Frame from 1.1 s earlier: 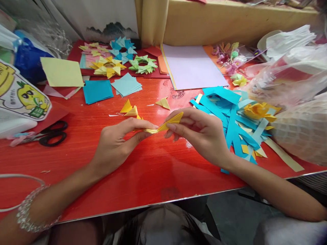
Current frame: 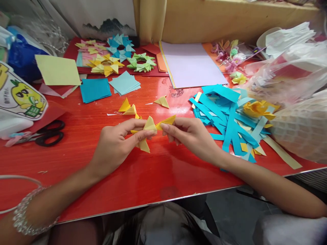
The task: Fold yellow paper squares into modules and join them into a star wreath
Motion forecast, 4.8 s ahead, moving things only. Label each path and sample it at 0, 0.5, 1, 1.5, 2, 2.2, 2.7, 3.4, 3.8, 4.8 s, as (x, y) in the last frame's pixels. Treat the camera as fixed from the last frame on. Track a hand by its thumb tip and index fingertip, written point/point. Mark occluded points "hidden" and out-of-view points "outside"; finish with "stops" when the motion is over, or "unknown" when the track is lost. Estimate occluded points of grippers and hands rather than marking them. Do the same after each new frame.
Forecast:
partial yellow paper star wreath: (144, 137) (145, 141) (146, 142) (146, 144) (145, 146) (142, 144) (136, 138) (149, 143) stops
golden yellow folded paper module: (167, 122) (164, 124) (163, 124) (162, 126) (161, 127) (159, 125) (148, 119) (145, 125) (146, 131) (146, 131)
pale yellow folded paper module: (162, 101) (162, 101) (162, 101) (162, 101) (162, 101) (162, 101) (160, 103) (169, 112) (171, 123) (172, 129)
left hand: (153, 131)/(153, 129) (156, 133)/(155, 136) (157, 132)/(154, 139) (157, 132)/(153, 141) (156, 135)/(154, 142) (158, 134)/(153, 140) (149, 125)/(145, 121) (153, 132)/(150, 129) (151, 136)/(152, 133) (149, 134)/(150, 133)
right hand: (162, 127)/(168, 139) (158, 130)/(166, 140) (157, 129)/(168, 142) (156, 130)/(162, 143) (154, 132)/(163, 146) (155, 130)/(162, 148) (161, 105)/(161, 100) (164, 119)/(167, 116) (164, 132)/(164, 127) (167, 133)/(160, 131)

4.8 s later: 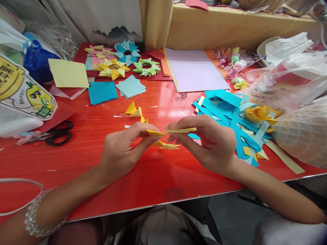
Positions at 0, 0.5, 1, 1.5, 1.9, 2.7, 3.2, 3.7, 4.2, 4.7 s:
pale yellow folded paper module: (181, 131) (180, 132) (182, 130) (180, 132) (180, 132) (182, 137) (181, 127) (183, 132) (181, 126) (182, 146)
left hand: (158, 136)/(159, 134) (158, 137)/(160, 135) (158, 136)/(159, 135) (158, 137)/(157, 135) (158, 138)/(158, 135) (157, 138)/(159, 136) (158, 140)/(162, 139) stops
right hand: (176, 135)/(170, 133) (175, 135)/(169, 134) (176, 135)/(170, 133) (175, 136)/(171, 135) (174, 138)/(171, 135) (180, 137)/(172, 138) (172, 139)/(172, 131) (175, 139)/(172, 136) (170, 136)/(172, 133) (178, 141)/(165, 148)

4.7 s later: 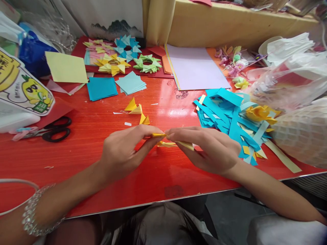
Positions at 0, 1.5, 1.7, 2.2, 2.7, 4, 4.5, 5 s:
partial yellow paper star wreath: (162, 143) (158, 151) (157, 154) (157, 158) (158, 160) (158, 146) (159, 147) (165, 135)
golden yellow folded paper module: (158, 135) (157, 130) (154, 131) (151, 137) (152, 139) (152, 139) (152, 140) hidden
pale yellow folded paper module: (184, 144) (168, 126) (166, 129) (162, 133) (164, 136) (156, 124) (156, 125) (153, 130)
golden yellow folded paper module: (144, 120) (144, 120) (144, 120) (144, 120) (146, 120) (173, 116) (174, 118) (187, 122)
left hand: (161, 138)/(162, 138) (163, 135)/(157, 142) (163, 137)/(155, 145) (165, 142)/(163, 144) (166, 145)/(161, 146) (161, 131)/(156, 132) (163, 131)/(159, 133) (158, 136)/(162, 131)
right hand: (179, 139)/(167, 145) (166, 128)/(177, 138) (164, 132)/(174, 142) (161, 134)/(171, 146) (149, 123)/(146, 124) (172, 119)/(165, 114) (173, 115)/(167, 116) (178, 130)/(178, 119)

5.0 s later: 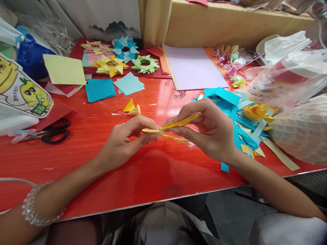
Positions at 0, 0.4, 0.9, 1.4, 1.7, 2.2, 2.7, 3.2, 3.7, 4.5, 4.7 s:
partial yellow paper star wreath: (162, 135) (159, 133) (159, 134) (158, 134) (163, 140) (162, 146) (161, 145) (161, 146) (162, 149) (156, 141) (160, 144)
golden yellow folded paper module: hidden hidden hidden hidden hidden (153, 144) (150, 140) (151, 142) (152, 146) (146, 142) (149, 146)
pale yellow folded paper module: (151, 131) (148, 130) (149, 130) (154, 133) (155, 127) (156, 127) (153, 123) (154, 125) (152, 128) (141, 126) (145, 131)
golden yellow folded paper module: (181, 122) (178, 131) (176, 132) (174, 135) (176, 122) (169, 120) (168, 120) (166, 122) (164, 125) (152, 121) (155, 125)
pale yellow folded paper module: (135, 111) (135, 111) (135, 111) (135, 111) (135, 111) (135, 111) (135, 111) (135, 111) (135, 111) (143, 105) (165, 116)
left hand: (155, 137)/(159, 131) (153, 136)/(159, 131) (154, 135)/(159, 130) (153, 135)/(161, 135) (159, 136)/(160, 138) (161, 135)/(148, 146) (158, 130)/(155, 138) (159, 131)/(158, 137) (161, 134)/(156, 142) (156, 129)/(149, 128) (157, 134)/(150, 131)
right hand: (175, 130)/(174, 119) (174, 133)/(165, 135) (175, 132)/(166, 133) (177, 132)/(161, 137) (169, 128)/(167, 130) (165, 123)/(172, 138) (163, 124)/(171, 139) (162, 123)/(168, 140) (158, 130)/(169, 142) (145, 105)/(150, 107) (163, 116)/(166, 111)

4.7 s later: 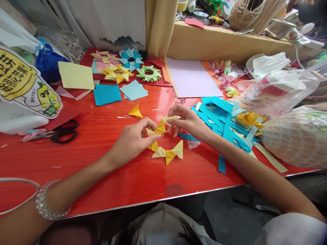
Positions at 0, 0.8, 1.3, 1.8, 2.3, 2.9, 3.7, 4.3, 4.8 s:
partial yellow paper star wreath: (164, 145) (166, 139) (165, 136) (164, 132) (161, 131) (161, 132) (161, 133) (163, 128) (162, 128)
golden yellow folded paper module: (154, 146) (154, 139) hidden hidden hidden hidden hidden hidden hidden
pale yellow folded paper module: (150, 133) (146, 127) hidden hidden hidden hidden hidden hidden hidden
golden yellow folded paper module: (160, 127) (158, 125) (159, 128) (158, 133) (157, 133) (157, 134) (158, 134) (159, 137) (159, 137)
pale yellow folded paper module: (170, 120) (181, 120) (184, 125) (185, 129) (188, 134) (188, 137) (186, 140) (186, 134) (186, 138)
left hand: (162, 136)/(155, 133) (160, 130)/(159, 128) (159, 131)/(160, 130) (158, 134)/(163, 130) (158, 133)/(164, 130) (157, 134)/(164, 130) (161, 138)/(165, 131) stops
right hand: (167, 119)/(169, 115) (176, 127)/(174, 125) (181, 128)/(171, 132) (182, 132)/(169, 137) (182, 134)/(170, 141) (183, 136)/(174, 137) (180, 139)/(173, 139) (179, 134)/(172, 137) (179, 135)/(171, 140)

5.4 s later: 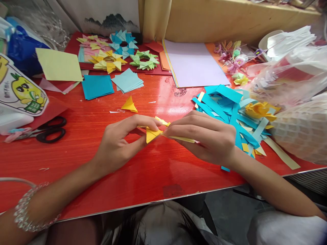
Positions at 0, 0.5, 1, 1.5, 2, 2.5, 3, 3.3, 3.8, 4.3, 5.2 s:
partial yellow paper star wreath: (155, 127) (155, 127) (161, 130) (162, 134) (161, 137) (162, 138) (162, 139) (161, 137) (154, 136) (155, 138) (156, 132)
golden yellow folded paper module: (152, 135) (152, 134) (155, 127) (155, 124) (154, 123) (155, 124) (155, 125) (154, 130) (152, 135) (152, 140) (152, 146)
pale yellow folded paper module: (181, 139) (178, 136) (181, 124) (179, 125) (177, 121) (178, 122) (180, 121) (180, 129) (181, 138) (174, 142) (181, 149)
right hand: (176, 133)/(163, 139) (174, 131)/(162, 135) (172, 129)/(167, 129) (171, 127)/(166, 129) (167, 129)/(166, 131) (168, 128)/(171, 133) (168, 130)/(170, 134) (170, 134)/(167, 134) (174, 135)/(166, 136) (168, 143)/(163, 138) (175, 147)/(169, 147)

